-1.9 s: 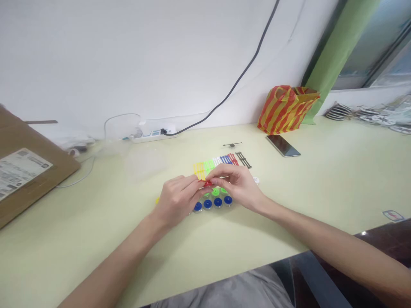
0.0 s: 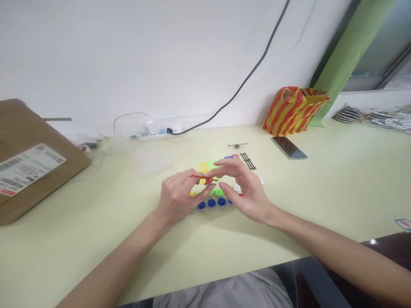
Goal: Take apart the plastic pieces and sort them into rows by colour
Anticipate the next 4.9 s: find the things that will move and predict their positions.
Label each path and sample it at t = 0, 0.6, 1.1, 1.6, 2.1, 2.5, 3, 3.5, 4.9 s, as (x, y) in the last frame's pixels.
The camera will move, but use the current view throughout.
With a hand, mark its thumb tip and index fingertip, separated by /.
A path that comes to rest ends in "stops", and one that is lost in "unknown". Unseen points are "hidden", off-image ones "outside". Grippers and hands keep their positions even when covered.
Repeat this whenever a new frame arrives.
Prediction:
red plastic spinner with thin rod: (209, 180) (206, 184) (200, 180) (201, 178) (204, 182) (213, 188) (230, 151) (235, 138) (235, 137)
left hand: (211, 183)/(205, 181) (209, 184)/(209, 186) (206, 179)/(208, 176) (207, 179)/(206, 180) (209, 186)/(218, 170) (217, 194)/(208, 199) (214, 190)/(198, 203) (208, 188)/(196, 207) (206, 185)/(196, 205)
right hand: (220, 185)/(216, 165) (221, 186)/(220, 160) (223, 185)/(220, 161) (221, 190)/(214, 167) (220, 181)/(213, 164) (215, 183)/(216, 190) (229, 150)/(228, 151) (235, 137)/(235, 140) (234, 136)/(232, 138)

